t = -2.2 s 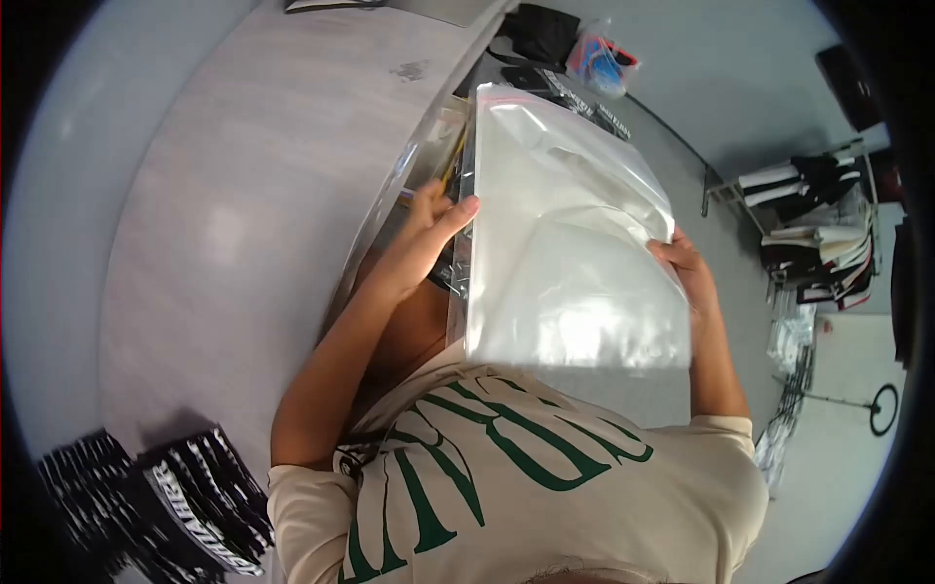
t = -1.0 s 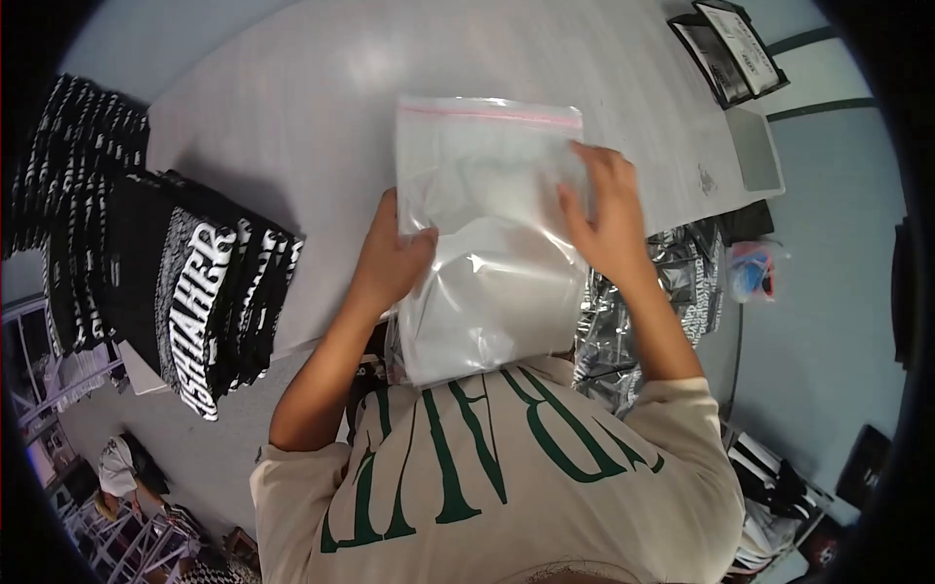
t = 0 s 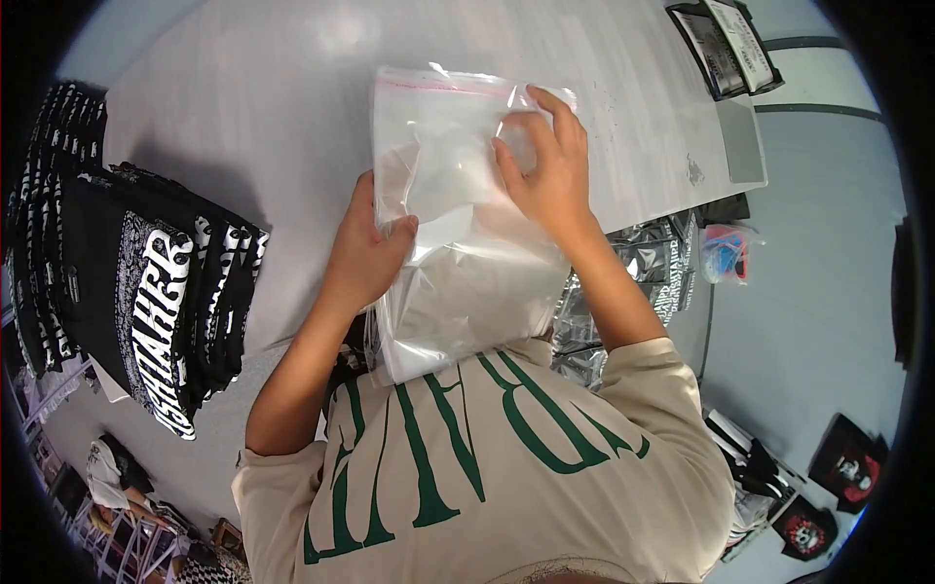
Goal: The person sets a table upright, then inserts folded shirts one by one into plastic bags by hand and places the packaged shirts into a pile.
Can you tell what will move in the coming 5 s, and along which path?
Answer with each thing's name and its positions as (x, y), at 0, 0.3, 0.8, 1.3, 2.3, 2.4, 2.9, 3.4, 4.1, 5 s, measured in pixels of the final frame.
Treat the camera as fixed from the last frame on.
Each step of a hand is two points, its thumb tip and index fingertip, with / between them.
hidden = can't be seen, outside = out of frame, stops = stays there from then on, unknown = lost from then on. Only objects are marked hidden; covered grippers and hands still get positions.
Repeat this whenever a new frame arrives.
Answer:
stack of clear plastic bags: (467, 226) (470, 222) (495, 207) (580, 120) (461, 150) (462, 151) (466, 138) stops
folded black printed shirt: (134, 292) (134, 292) (134, 292) (134, 292) (134, 292) (134, 292) (134, 292) (134, 292) (115, 292) (336, 384)
right hand: (506, 144)/(513, 120) (563, 153)/(591, 118) (622, 202)/(607, 175) (750, 106)/(740, 84) (584, 169)/(552, 164) (607, 174)/(573, 160) (583, 311)/(582, 304) (552, 331)/(549, 324) (508, 348)/(504, 346) (428, 417)/(391, 430)

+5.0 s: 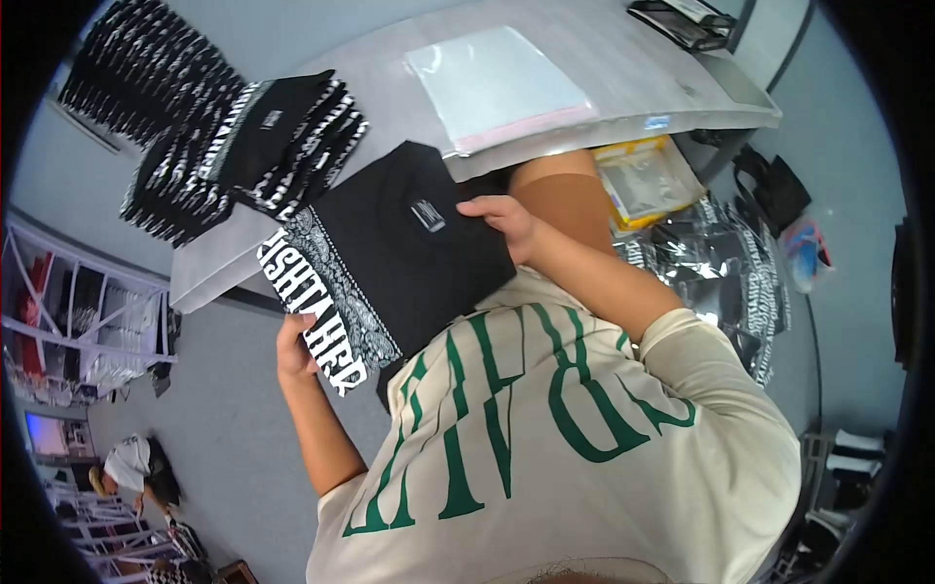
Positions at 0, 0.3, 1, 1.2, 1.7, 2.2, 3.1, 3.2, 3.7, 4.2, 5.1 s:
folded black printed shirt: (392, 255) (504, 226) (580, 233) (622, 216) (602, 228) (596, 228) (590, 213) (586, 211) (611, 210) (618, 203) (630, 193)
clear plastic bag: hidden hidden hidden hidden (512, 86) (519, 87) (531, 88) (536, 85) (530, 123) (539, 124) (556, 123)
left hand: (309, 317)/(318, 277) (419, 246)/(421, 201) (508, 166)/(520, 145) (496, 143)/(497, 121) (498, 138)/(498, 130) (485, 112)/(496, 95) (487, 94)/(496, 65) (496, 104)/(506, 70) (494, 220)/(521, 193) (484, 204)/(507, 175) (522, 179)/(541, 149)
right hand: (464, 198)/(426, 221) (585, 228)/(564, 226) (663, 268)/(635, 273) (663, 266)/(645, 268) (656, 270)/(633, 281) (652, 268)/(627, 277) (653, 256)/(637, 271) (652, 257)/(641, 275) (664, 263)/(647, 265) (675, 268)/(647, 260) (678, 246)/(642, 226)

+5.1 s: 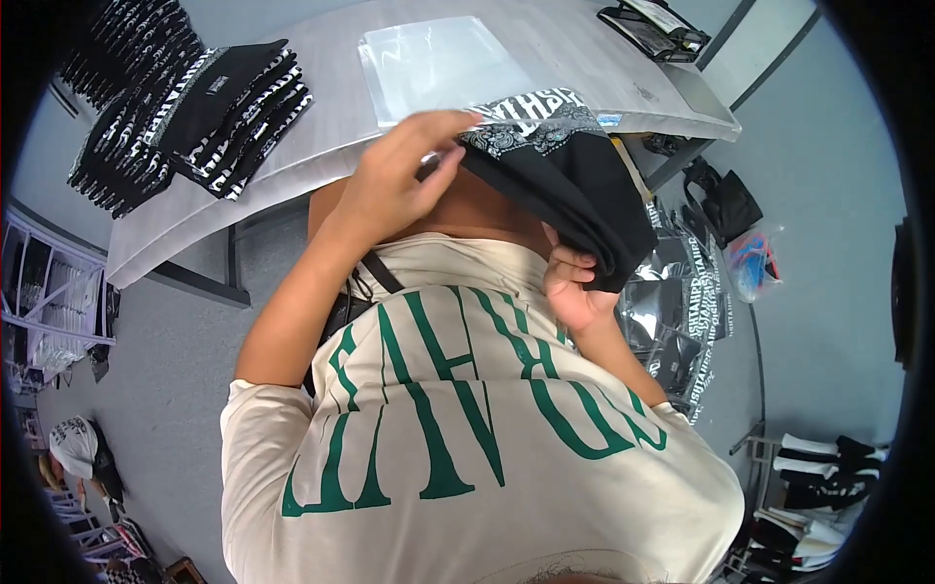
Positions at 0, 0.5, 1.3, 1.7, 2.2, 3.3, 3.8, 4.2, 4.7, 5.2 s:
folded black printed shirt: (567, 178) (554, 177) (559, 177) (553, 174) (516, 154) (532, 201) (579, 290) (624, 306) (642, 280) (650, 271)
clear plastic bag: (489, 95) (486, 95) (505, 107) (514, 102) (490, 129) (523, 170) (592, 267) (625, 304) (641, 281) (650, 271)
left hand: (448, 151)/(470, 119) (438, 144)/(448, 120) (468, 180)/(476, 162) (447, 72)/(455, 56) (592, 303)/(618, 203) (455, 166)/(480, 160) (554, 225)/(555, 242) (599, 253)/(595, 266) (622, 223)/(607, 249) (609, 242)/(608, 240)
right hand: (614, 234)/(576, 212) (609, 235)/(580, 213) (603, 233)/(584, 226) (598, 243)/(589, 243) (592, 234)/(574, 226) (606, 295)/(575, 270) (626, 317)/(610, 303) (647, 335)/(632, 323) (674, 313)/(648, 300) (692, 300)/(666, 287)

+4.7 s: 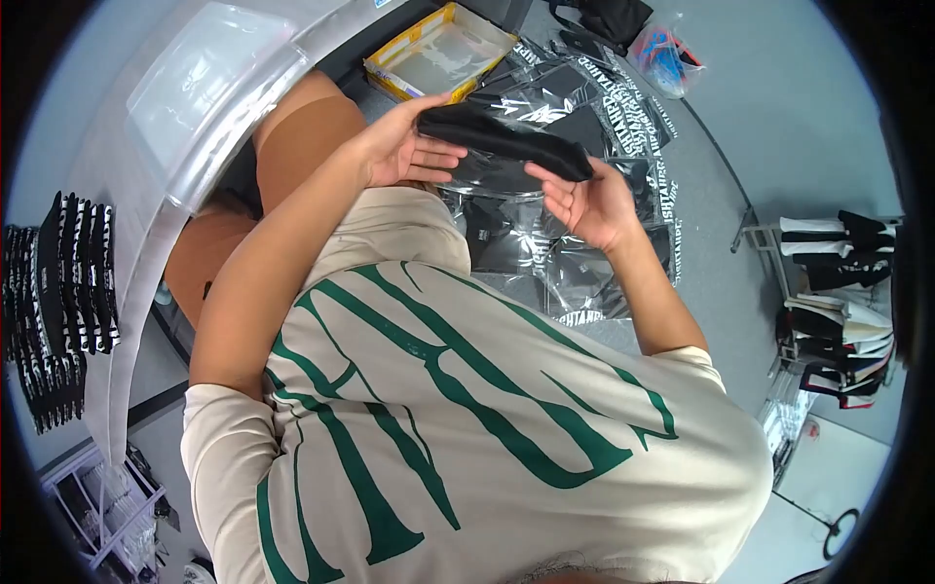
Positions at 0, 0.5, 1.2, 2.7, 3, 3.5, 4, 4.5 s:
folded black printed shirt: (504, 146) (503, 133) (433, 195) hidden hidden hidden hidden hidden
clear plastic bag: (504, 149) (503, 133) (433, 195) hidden hidden hidden hidden hidden
left hand: (448, 91)/(458, 127) (446, 121)/(452, 116) (229, 135)/(248, 99) (55, 365)/(60, 350) (56, 370)/(62, 346) unknown
right hand: (584, 156)/(542, 156) (595, 133)/(553, 132) (620, 61)/(588, 50) unknown

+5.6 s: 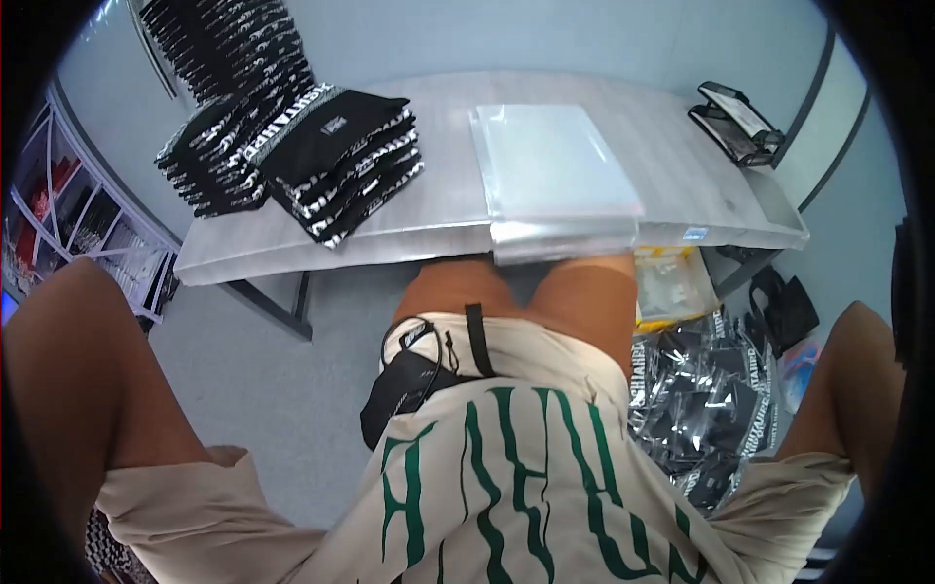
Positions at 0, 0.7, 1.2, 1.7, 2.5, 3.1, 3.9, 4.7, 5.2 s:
folded black printed shirt: (324, 131) (324, 131) (324, 131) (322, 121) (324, 120) (357, 163) (516, 328) (558, 371) (600, 340)
left hand: (115, 193)/(124, 122) (257, 194)/(266, 190) (284, 185)/(295, 177) (289, 144)/(311, 148) (283, 131)/(303, 126) (349, 210)/(358, 195) (403, 306)/(435, 268) (492, 354)/(511, 290) (561, 275)/(579, 252)

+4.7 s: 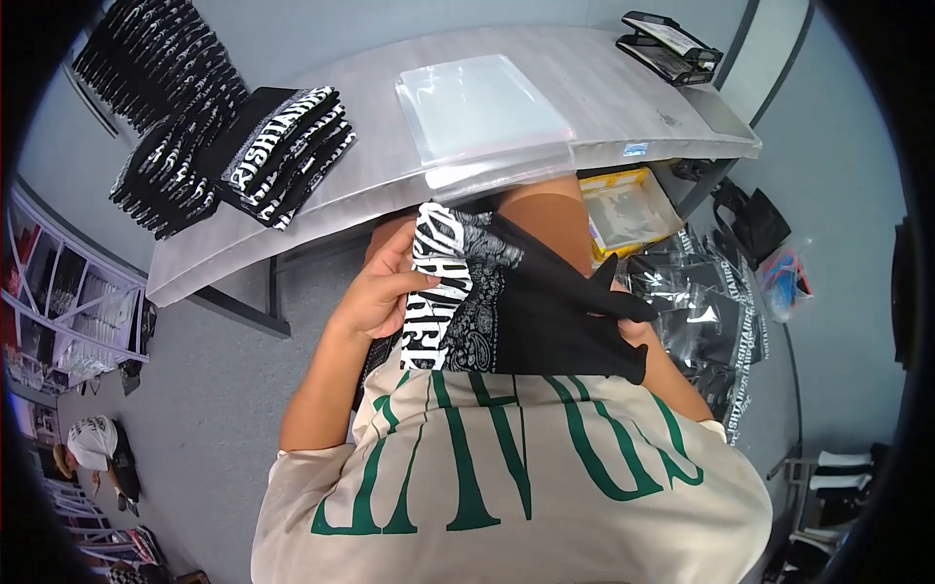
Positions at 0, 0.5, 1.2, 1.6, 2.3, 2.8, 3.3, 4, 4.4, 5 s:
stack of clear plastic bags: (485, 117) (485, 117) (493, 104) (509, 102) stops
folded black printed shirt: (519, 299) (555, 262) (573, 252) (562, 258) (557, 259) (560, 220) (545, 199) (564, 188) (569, 176) (547, 194)
clear plastic bag: hidden hidden hidden (489, 104) (490, 109) (498, 107) (494, 107) (504, 113) (518, 118) (533, 170)
left hand: (438, 283)/(445, 220) (491, 198)/(508, 176) (460, 156)/(468, 142) (462, 147)/(467, 138) (463, 130)/(473, 118) (452, 106)/(461, 94) (441, 140)/(465, 94) (453, 155)/(474, 134) (513, 179)/(531, 160) (588, 367)/(622, 261)
right hand: (614, 298)/(570, 288) (629, 285)/(593, 299) (620, 284)/(599, 291) (617, 289)/(586, 294) (616, 292)/(584, 290) (597, 252)/(580, 256) (597, 236)/(586, 244) (610, 220)/(587, 217) (604, 212)/(581, 208) (607, 288)/(602, 242)

